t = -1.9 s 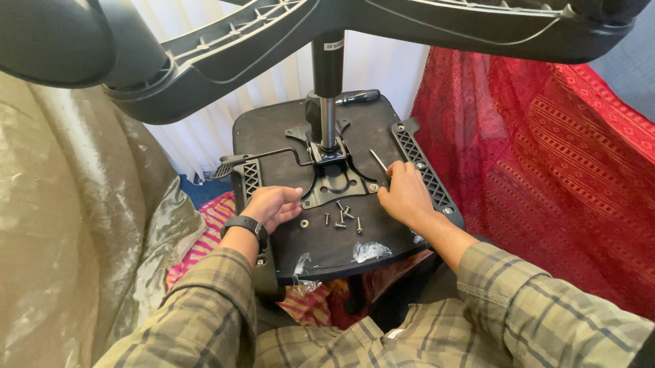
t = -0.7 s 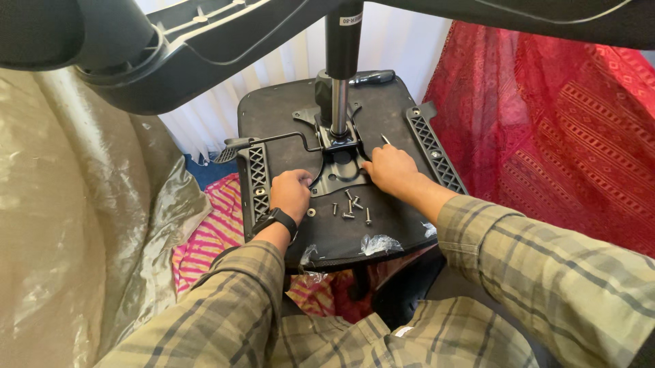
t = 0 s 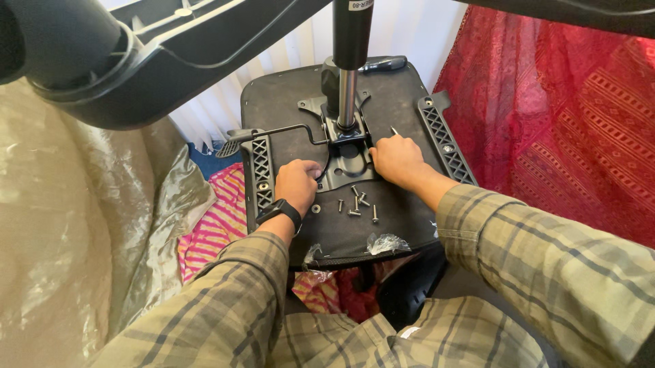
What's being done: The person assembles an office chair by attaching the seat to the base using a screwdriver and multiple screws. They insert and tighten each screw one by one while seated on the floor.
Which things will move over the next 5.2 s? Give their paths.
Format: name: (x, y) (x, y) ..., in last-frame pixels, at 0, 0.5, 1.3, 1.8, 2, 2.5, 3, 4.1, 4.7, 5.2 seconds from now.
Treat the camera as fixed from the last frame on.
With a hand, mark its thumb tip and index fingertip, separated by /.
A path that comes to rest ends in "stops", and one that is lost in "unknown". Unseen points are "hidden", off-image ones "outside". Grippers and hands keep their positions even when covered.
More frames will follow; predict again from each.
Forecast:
black-handled screwdriver: (400, 138) (400, 138) (442, 168) (464, 143) (463, 143) (451, 141) (451, 144) (446, 137) (447, 132) (450, 133)
left hand: (315, 171)/(320, 168) (317, 170)/(320, 167) (310, 166)/(314, 167) (360, 167)/(370, 154) (363, 179)/(375, 159) (365, 182)/(375, 168) (365, 179)/(376, 163) stops
right hand: (370, 151)/(384, 156) (372, 151)/(387, 154) (434, 177)/(450, 177) (445, 126)/(446, 113) (441, 130)/(435, 118) (430, 132)/(428, 119) (410, 122)/(439, 108) (410, 114)/(436, 88) (420, 116)/(418, 99) (417, 110)/(442, 94)

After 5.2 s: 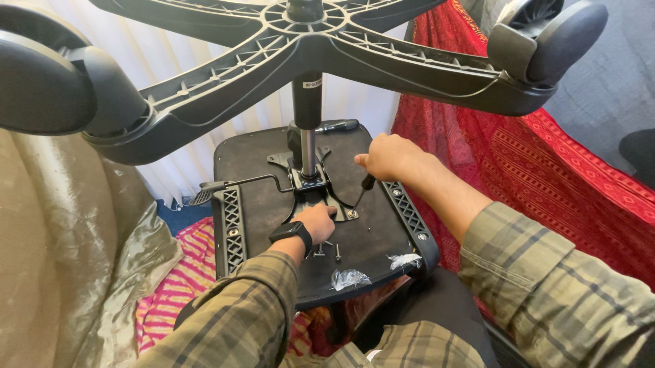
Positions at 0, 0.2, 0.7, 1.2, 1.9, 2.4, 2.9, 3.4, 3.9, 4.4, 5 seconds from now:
black-handled screwdriver: (368, 182) (365, 181) (368, 184) (371, 187) (376, 226) (363, 223) (363, 223) (363, 223) (363, 223) (363, 223) hidden
metal screw with washer: hidden hidden hidden hidden hidden hidden hidden (284, 227) (283, 226) (279, 224) (272, 219)
left hand: (324, 222)/(335, 208) (323, 222)/(334, 207) (323, 223)/(334, 208) (323, 223)/(334, 208) (285, 228)/(281, 216) (281, 229)/(278, 225) (283, 230)/(281, 227) (282, 227)/(281, 225) (283, 226)/(280, 225) (284, 227)/(284, 224) (269, 218)/(277, 213)
right hand: (363, 163)/(383, 150) (364, 173)/(362, 156) (363, 169)/(371, 167) (381, 174)/(368, 169) (383, 234)/(392, 216) (348, 214)/(349, 206) (351, 210)/(357, 212) (350, 208)/(358, 212) (349, 209)/(357, 211) (352, 211)/(359, 209) (348, 208)/(356, 194)

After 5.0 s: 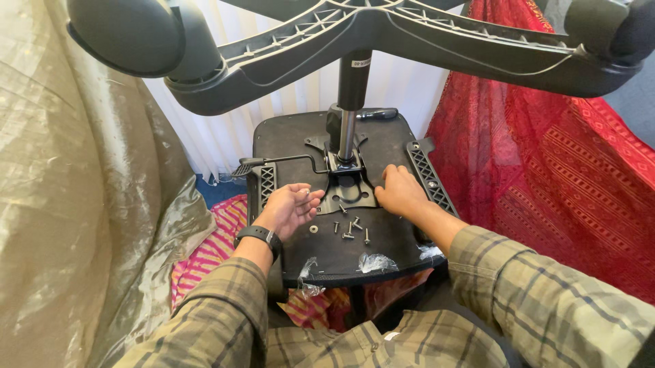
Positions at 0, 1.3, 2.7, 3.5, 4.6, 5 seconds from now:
black-handled screwdriver: hidden (427, 193) (358, 163) (282, 170) stops
metal screw with washer: (306, 192) (321, 207) stops
left hand: (303, 191)/(310, 187) (317, 203)/(318, 202) (315, 207)/(316, 200) stops
right hand: (380, 189)/(389, 177) (411, 208)/(422, 188) (357, 157)/(359, 137) (326, 170)/(318, 151) (308, 164)/(310, 146) (297, 167)/(315, 149)

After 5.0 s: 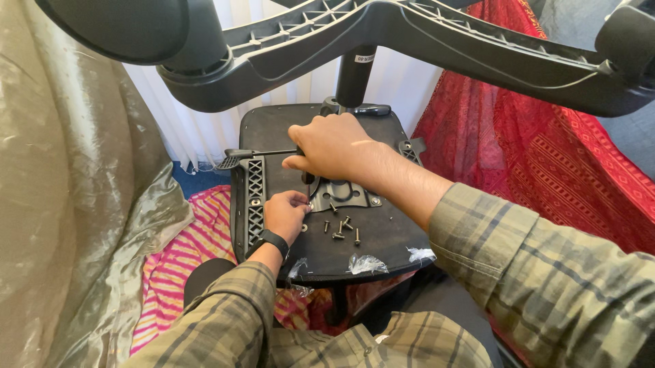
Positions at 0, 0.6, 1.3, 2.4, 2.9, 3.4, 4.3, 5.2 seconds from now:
right hand: (292, 164)/(311, 146) (298, 156)/(299, 137) (292, 153)/(308, 139) (291, 159)/(300, 141) (292, 154)/(310, 141) (305, 155)/(318, 139) (299, 155)/(318, 142) (291, 153)/(308, 144)

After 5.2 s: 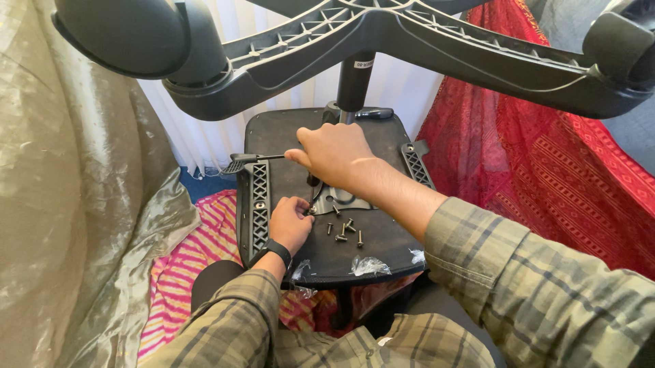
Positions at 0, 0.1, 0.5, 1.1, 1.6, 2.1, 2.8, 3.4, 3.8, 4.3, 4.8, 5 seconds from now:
right hand: (294, 155)/(310, 146) (294, 153)/(306, 137) (292, 156)/(304, 143) (307, 153)/(314, 142) (315, 164)/(316, 151) (317, 164)/(322, 144) (303, 162)/(319, 156) (299, 161)/(314, 147) (289, 151)/(310, 146) (296, 154)/(309, 147) (295, 155)/(308, 147) (296, 160)/(301, 145)

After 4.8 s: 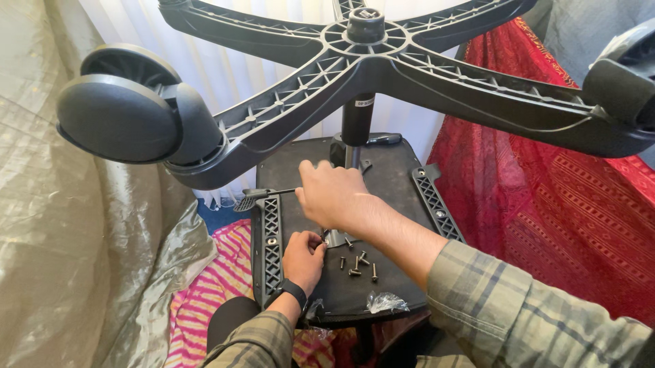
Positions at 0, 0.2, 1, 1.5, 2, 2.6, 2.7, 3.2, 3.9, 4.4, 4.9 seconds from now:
right hand: (304, 193)/(316, 184) (305, 198)/(308, 183) (305, 189)/(314, 177) (305, 196)/(311, 178) (311, 194)/(317, 176) (311, 188)/(317, 173) (312, 187)/(319, 174) (315, 185)/(321, 170) (308, 191)/(323, 182) (311, 190)/(324, 179) (303, 193)/(320, 185)

